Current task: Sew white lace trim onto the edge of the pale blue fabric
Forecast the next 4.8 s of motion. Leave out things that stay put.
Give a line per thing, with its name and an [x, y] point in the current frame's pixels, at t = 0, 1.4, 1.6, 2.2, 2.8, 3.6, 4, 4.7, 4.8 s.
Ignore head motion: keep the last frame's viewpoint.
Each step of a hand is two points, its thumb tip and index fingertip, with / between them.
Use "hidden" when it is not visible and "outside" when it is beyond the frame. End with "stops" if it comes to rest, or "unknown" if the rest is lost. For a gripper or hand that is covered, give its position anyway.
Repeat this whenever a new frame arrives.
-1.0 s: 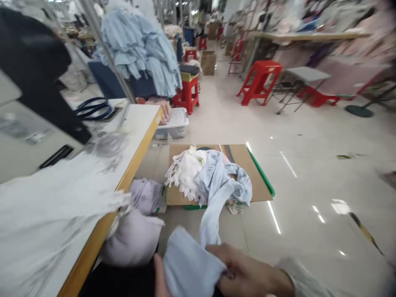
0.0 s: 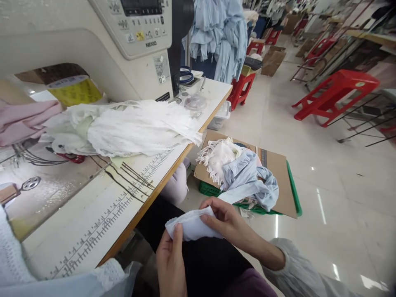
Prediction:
pale blue long-sleeved garment: [243, 188] [236, 191] [236, 190] [238, 190] [238, 189] [248, 182] [260, 179] [264, 178] [264, 179]
left hand: [179, 222]/[179, 218] [186, 230]/[181, 222] [185, 230]/[181, 222] [187, 230]/[183, 222] [188, 236]/[184, 231] [208, 203]/[210, 210] [215, 196]/[209, 213] [218, 197]/[211, 214] [218, 197]/[211, 214]
right hand: [201, 215]/[201, 214] [199, 237]/[192, 233] [204, 230]/[199, 232] [201, 217]/[197, 219] [194, 238]/[187, 238] [225, 206]/[224, 219] [230, 215]/[219, 207] [236, 215]/[223, 208] [236, 216]/[222, 209]

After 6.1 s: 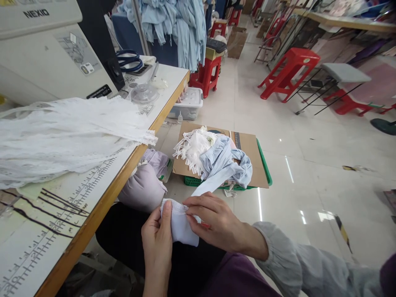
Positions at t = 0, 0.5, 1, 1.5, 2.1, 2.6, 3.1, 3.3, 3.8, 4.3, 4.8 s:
left hand: [170, 202]/[174, 208] [168, 203]/[172, 213] [169, 209]/[171, 210] [187, 217]/[174, 207] [185, 219]/[173, 211] [186, 221]/[174, 211] [188, 221]/[175, 211] [188, 222]/[175, 211] [186, 220]/[172, 210] [183, 219]/[170, 210] [178, 219]/[168, 211]
right hand: [190, 217]/[186, 217] [190, 216]/[188, 222] [191, 215]/[190, 221] [190, 213]/[187, 213] [190, 215]/[187, 210] [190, 212]/[188, 209] [190, 210]/[188, 208] [190, 211]/[187, 208] [189, 211]/[186, 208] [189, 208]/[187, 206] [190, 207]/[189, 205]

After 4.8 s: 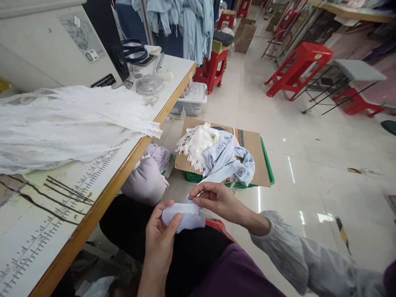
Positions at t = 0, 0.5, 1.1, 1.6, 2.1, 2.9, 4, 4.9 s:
left hand: [181, 212]/[170, 204] [180, 212]/[173, 205] [180, 215]/[169, 206] [178, 215]/[166, 205] [174, 215]/[158, 200] [168, 215]/[161, 204] [175, 214]/[159, 204] [174, 210]/[159, 205]
right hand: [193, 200]/[191, 199] [193, 209]/[187, 200] [191, 206]/[191, 211] [194, 205]/[194, 211] [194, 201]/[195, 207] [187, 210]/[184, 210] [190, 214]/[191, 215] [186, 212]/[189, 212]

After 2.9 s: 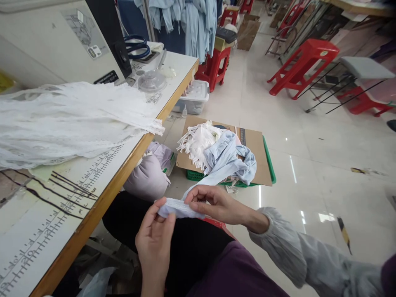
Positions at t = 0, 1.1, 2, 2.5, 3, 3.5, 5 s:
right hand: [190, 206]/[186, 207] [192, 211]/[193, 212] [189, 209]/[192, 209] [189, 208]/[192, 203] [188, 204]/[188, 198] [189, 203]/[189, 197] [189, 205]/[190, 202]

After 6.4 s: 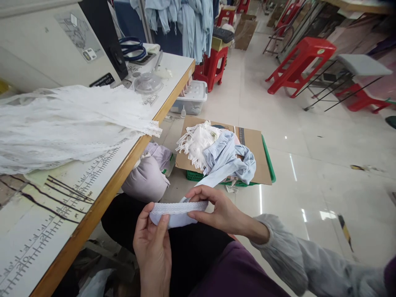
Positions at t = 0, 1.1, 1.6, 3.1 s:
left hand: [166, 212]/[152, 205] [176, 212]/[162, 202] [187, 219]/[168, 198] [183, 225]/[167, 203]
right hand: [190, 217]/[186, 200] [190, 220]/[186, 202] [192, 218]/[188, 201] [188, 223]/[184, 210]

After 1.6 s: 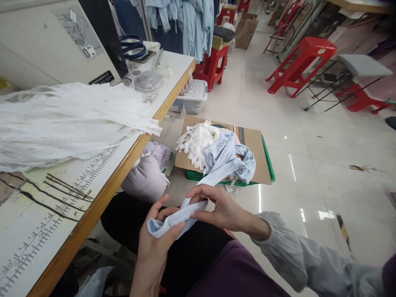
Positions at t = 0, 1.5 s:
right hand: [192, 217]/[188, 200] [188, 221]/[184, 209]

